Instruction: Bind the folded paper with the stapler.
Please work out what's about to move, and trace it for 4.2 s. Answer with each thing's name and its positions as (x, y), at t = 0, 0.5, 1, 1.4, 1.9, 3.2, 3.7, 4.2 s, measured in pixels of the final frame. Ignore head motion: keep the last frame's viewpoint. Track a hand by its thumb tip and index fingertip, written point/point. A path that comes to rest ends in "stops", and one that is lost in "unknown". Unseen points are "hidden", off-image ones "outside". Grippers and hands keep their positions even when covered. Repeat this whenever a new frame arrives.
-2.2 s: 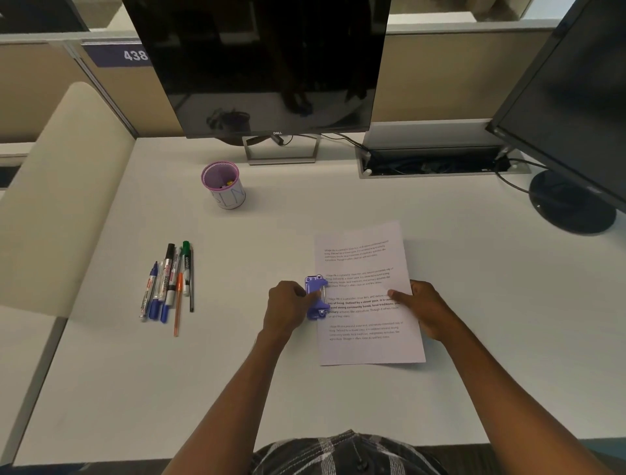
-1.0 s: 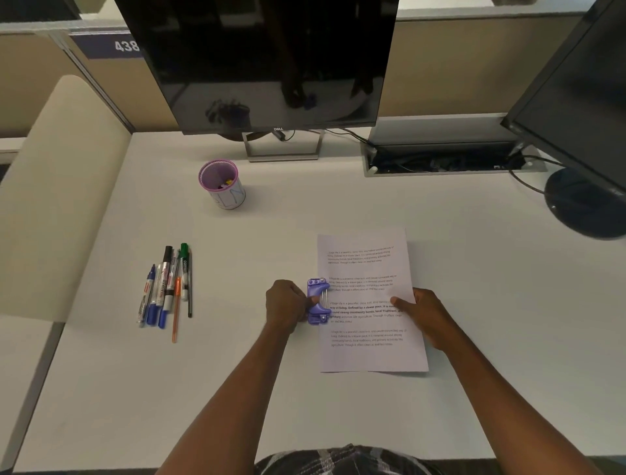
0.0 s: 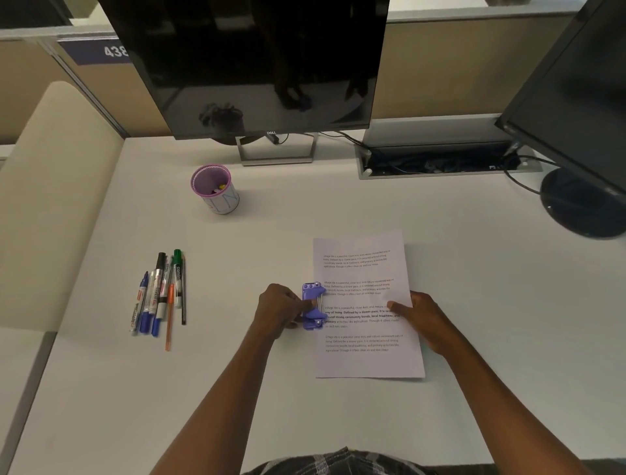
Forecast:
stack of printed white paper: (366, 307) (367, 304) (382, 304) (389, 312) (403, 305) (403, 289) stops
left hand: (313, 306)/(299, 310) (313, 306)/(300, 310) (315, 305)/(301, 311) (316, 284)/(304, 275) (355, 285)/(358, 285) (365, 294)/(371, 285) (378, 292)/(373, 281) (372, 298)/(369, 294)
right hand: (387, 303)/(386, 295) (389, 301)/(387, 293) (405, 302)/(403, 294) (415, 310)/(411, 301) (435, 308)/(428, 295) (422, 304)/(429, 295) (422, 301)/(425, 295) (419, 312)/(425, 309)

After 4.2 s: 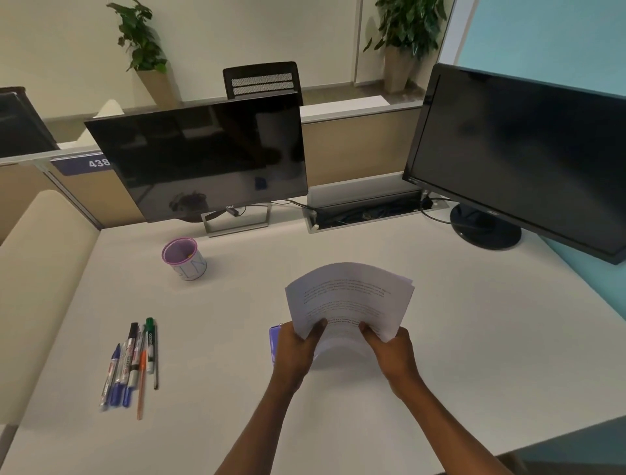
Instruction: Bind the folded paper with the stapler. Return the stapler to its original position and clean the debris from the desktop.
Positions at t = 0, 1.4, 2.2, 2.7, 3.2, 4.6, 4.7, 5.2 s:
stack of printed white paper: (346, 309) (361, 292) (418, 299) (413, 303) (409, 304) (417, 300) stops
left hand: (322, 320)/(320, 317) (336, 307)/(338, 306) (398, 302)/(401, 300) (391, 310)/(389, 312) (390, 310)/(373, 302) (312, 334)/(297, 312) (301, 336)/(285, 313) (282, 337)/(272, 338)
right hand: (363, 325)/(366, 320) (395, 308)/(392, 303) (450, 301)/(454, 297) (442, 303)/(448, 296) (444, 304)/(450, 292) (386, 317)/(401, 292) (370, 320)/(384, 294) (324, 329)/(333, 300)

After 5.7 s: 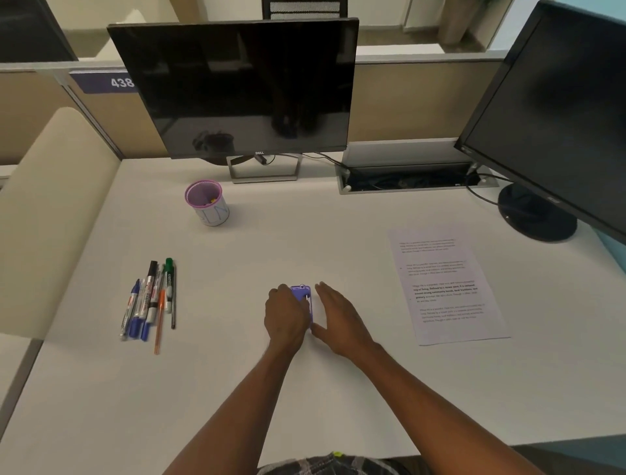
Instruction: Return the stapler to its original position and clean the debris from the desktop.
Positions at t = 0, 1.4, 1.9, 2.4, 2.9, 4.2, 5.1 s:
purple hole punch: (300, 306) (265, 305) (245, 310) (238, 309) hidden (236, 309) (236, 309)
left hand: (302, 299)/(293, 300) (265, 297)/(253, 299) (246, 304)/(234, 303) (239, 303)/(225, 300) (257, 299)/(237, 275) (284, 331)/(275, 305) (284, 331)/(275, 305)
right hand: (308, 322)/(321, 284) (290, 324)/(303, 282) (266, 327)/(278, 286) (255, 329)/(269, 288) (290, 325)/(307, 288) (300, 365)/(321, 328) (303, 325)/(312, 316)

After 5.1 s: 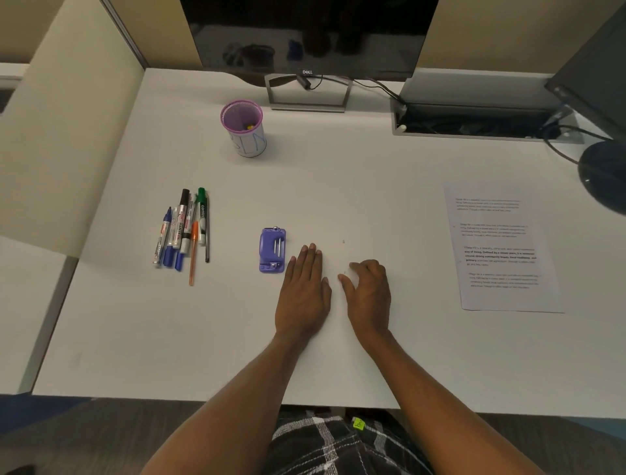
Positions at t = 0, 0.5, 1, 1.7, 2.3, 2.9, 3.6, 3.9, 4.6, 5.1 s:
tiny paper scrap: (343, 241) (343, 241) (343, 241) hidden hidden hidden hidden (343, 240) (349, 236) (342, 193)
right hand: (343, 275)/(353, 267) (352, 269)/(349, 272) (372, 252)/(367, 257) (251, 91)/(255, 96) (241, 97)/(244, 99) (312, 147)/(313, 149) (345, 244)/(348, 234) (348, 240)/(348, 240) (359, 239)/(356, 243) (349, 194)/(343, 196)

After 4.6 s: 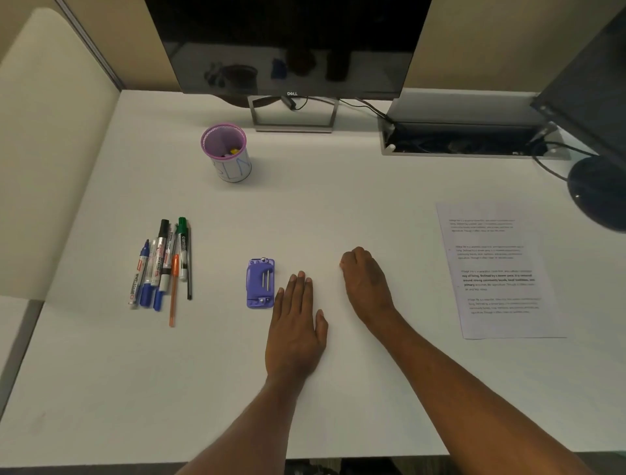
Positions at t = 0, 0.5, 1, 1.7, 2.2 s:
tiny paper scrap: (341, 264) (332, 220) (233, 127) hidden hidden
left hand: (316, 310)/(304, 278) (318, 311)/(305, 278) (325, 320)/(312, 290) (326, 326)/(319, 303) (319, 317)/(317, 309)
right hand: (352, 266)/(349, 271) (340, 221)/(334, 223) (239, 126)/(240, 134) (226, 129)/(229, 134) (225, 123)/(226, 126)

